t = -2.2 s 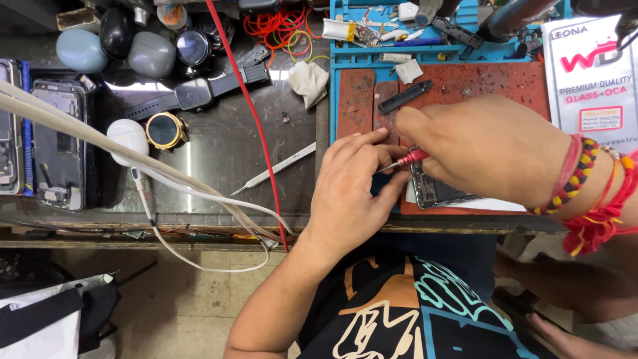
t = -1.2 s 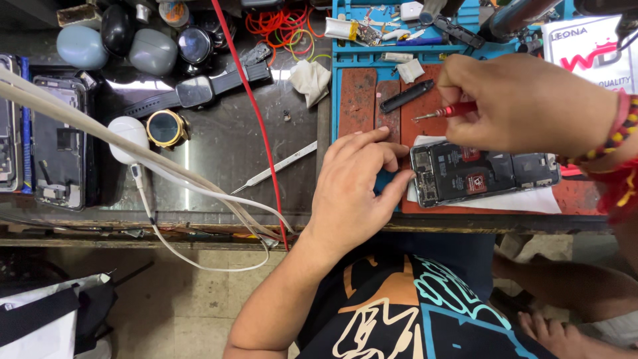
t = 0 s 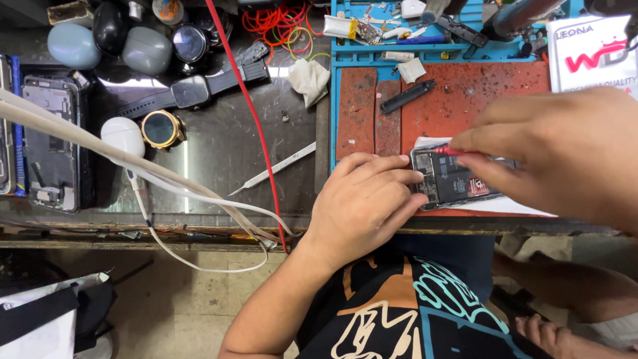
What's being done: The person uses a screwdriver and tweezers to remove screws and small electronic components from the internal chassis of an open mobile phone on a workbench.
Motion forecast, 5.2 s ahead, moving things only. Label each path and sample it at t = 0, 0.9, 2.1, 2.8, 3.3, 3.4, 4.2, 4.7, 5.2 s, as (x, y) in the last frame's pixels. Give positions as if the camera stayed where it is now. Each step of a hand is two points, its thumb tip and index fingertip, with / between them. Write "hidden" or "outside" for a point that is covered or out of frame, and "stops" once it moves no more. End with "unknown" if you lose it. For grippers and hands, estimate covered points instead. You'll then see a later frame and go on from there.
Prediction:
red precision screwdriver: (461, 152) (494, 179) (480, 189) (451, 202) (483, 192) (485, 174) (479, 146) (468, 142) (460, 141)
open phone chassis with red battery labels: (482, 176) (474, 167) (483, 162) (488, 163) (485, 163) (483, 163) (467, 176) (456, 183) (455, 187)
left hand: (423, 199)/(403, 199) (415, 194)/(411, 184) (415, 195)/(410, 187) (415, 195)/(410, 187) (415, 196)/(408, 187) (416, 195)/(410, 186) (423, 204)/(412, 189) stops
right hand: (463, 162)/(460, 141) (481, 184)/(494, 175) (448, 182)/(470, 179) (432, 197)/(438, 192) (451, 185)/(471, 181) (460, 178)/(469, 170) (459, 159)/(460, 144) (434, 147)/(445, 134) (441, 168)/(434, 161)

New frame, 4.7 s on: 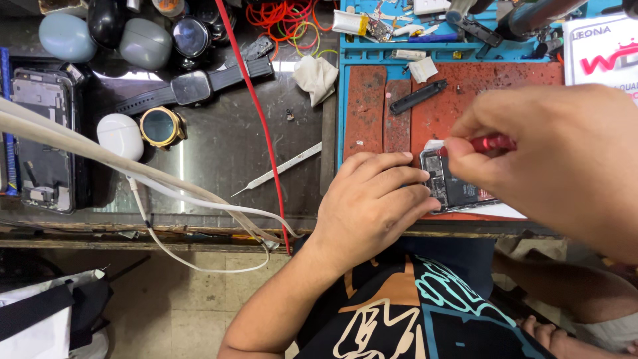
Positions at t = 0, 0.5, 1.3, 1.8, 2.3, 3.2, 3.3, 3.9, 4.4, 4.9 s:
red precision screwdriver: (483, 145) (475, 143) (464, 142) (463, 149) (477, 142) hidden hidden (556, 164) (605, 104) (577, 107)
open phone chassis with red battery labels: (469, 185) (467, 190) (473, 185) (473, 187) (474, 187) (474, 191) (474, 192) (510, 171) (522, 181) (530, 183)
left hand: (434, 207)/(423, 193) (435, 208)/(424, 194) (433, 207)/(424, 191) (434, 207)/(423, 191) (445, 229)/(410, 173) (445, 229)/(424, 153) (444, 229)/(421, 159) (448, 229)/(416, 184) (446, 227)/(416, 198) (448, 230)/(424, 194)
right hand: (448, 149)/(459, 135) (455, 171)/(447, 163) (438, 164)/(453, 140) (453, 172)/(448, 157) (450, 159)/(503, 151) (462, 172)/(462, 161) (464, 172)/(458, 160) (572, 178)/(550, 161) (586, 126)/(591, 110) outside

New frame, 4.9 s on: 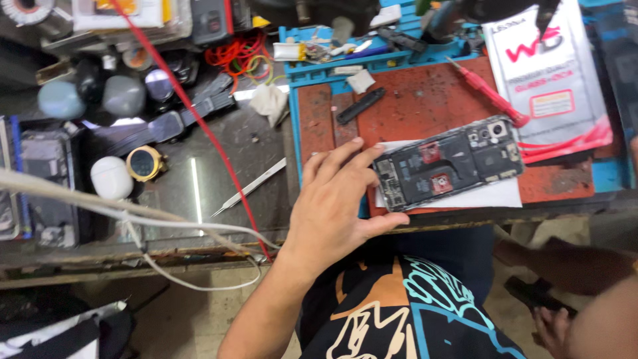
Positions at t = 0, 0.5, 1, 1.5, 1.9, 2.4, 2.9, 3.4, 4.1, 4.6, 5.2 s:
metal tweezers: (250, 186) (250, 186) (250, 186) (232, 186) (248, 164) (400, 182) (395, 176) (385, 176) (403, 185) (402, 129) (433, 156)
open phone chassis with red battery labels: (449, 164) (439, 167) (449, 150) (449, 150) (449, 150) (404, 171) (398, 174) (400, 174) (400, 152) (419, 147) (446, 158)
left hand: (401, 221)/(370, 190) (400, 225)/(368, 182) (338, 261)/(324, 251) (368, 287)/(351, 275) (362, 242)/(351, 229) (364, 234)/(358, 221) (374, 222)/(374, 195) (382, 217)/(374, 194) stops
right hand: (609, 153)/(610, 148) (547, 147)/(552, 143) (326, 184)/(317, 169) (256, 179)/(263, 170) (290, 163)/(287, 154) (416, 215)/(425, 169) (414, 210)/(416, 164) (401, 215)/(411, 160) (409, 192)/(420, 153) (414, 178)/(416, 115) (450, 193)/(465, 147)

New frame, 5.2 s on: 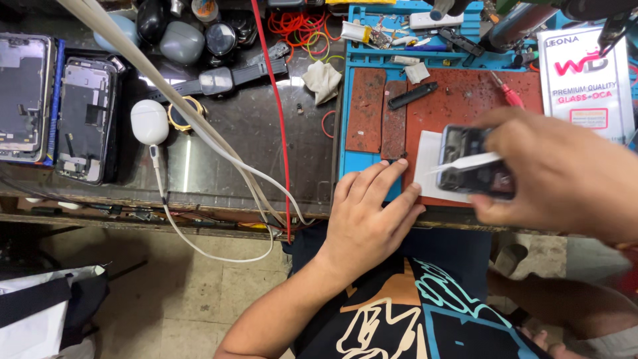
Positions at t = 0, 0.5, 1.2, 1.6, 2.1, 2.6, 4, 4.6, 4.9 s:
metal tweezers: (471, 162) (505, 162) hidden hidden hidden hidden (491, 189) (475, 196) (474, 199)
open phone chassis with red battery labels: (483, 165) (482, 167) (501, 161) (518, 169) (504, 166) (497, 156) (493, 141) (496, 146) (497, 148)
left hand: (419, 210)/(416, 185) (425, 212)/(413, 186) (466, 200)/(481, 132) (467, 202)/(499, 149) (468, 206)/(481, 146) (451, 200)/(449, 115) (444, 197)/(436, 104) stops
right hand: (483, 197)/(505, 156) (491, 174)/(511, 150) unknown

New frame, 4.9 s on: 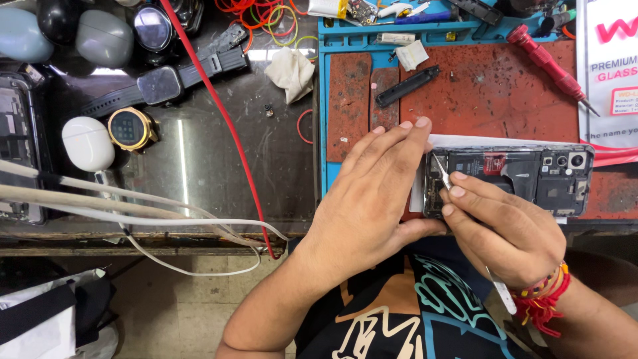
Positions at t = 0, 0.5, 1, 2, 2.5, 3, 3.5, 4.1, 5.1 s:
metal tweezers: (475, 233) (472, 232) (474, 229) (475, 232) (488, 242) (501, 219) (532, 205) (477, 235) (524, 84)
left hand: (440, 234)/(423, 122) (440, 233)/(423, 124) (438, 232)/(423, 124) (420, 162)/(435, 141) (424, 166)/(434, 139) (417, 177)/(413, 163) (432, 215)/(410, 193) (430, 211)/(406, 195) (435, 210)/(417, 195)
right hand: (446, 206)/(450, 204) (447, 206)/(448, 203) (451, 201)/(449, 199) (448, 201)/(451, 206) (452, 198)/(468, 210) (457, 190)/(479, 194) (469, 180)/(491, 185) (443, 196)/(449, 197) (504, 100)/(535, 75)

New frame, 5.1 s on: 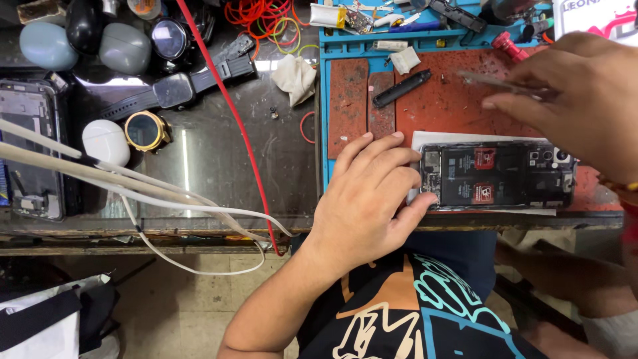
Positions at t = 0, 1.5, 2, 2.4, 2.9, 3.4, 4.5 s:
red precision screwdriver: (513, 50) (494, 130) (468, 139) hidden hidden hidden hidden
metal tweezers: (508, 86) (454, 86) stops
open phone chassis with red battery labels: (496, 176) (491, 179) (481, 184) (479, 183) (472, 186) (473, 187) (468, 188)
right hand: (491, 101)/(518, 77) (468, 140)/(487, 119) (453, 157)/(478, 147) (454, 156)/(451, 141) (452, 163)/(464, 154) (456, 167)/(469, 138) (463, 163)/(457, 139)

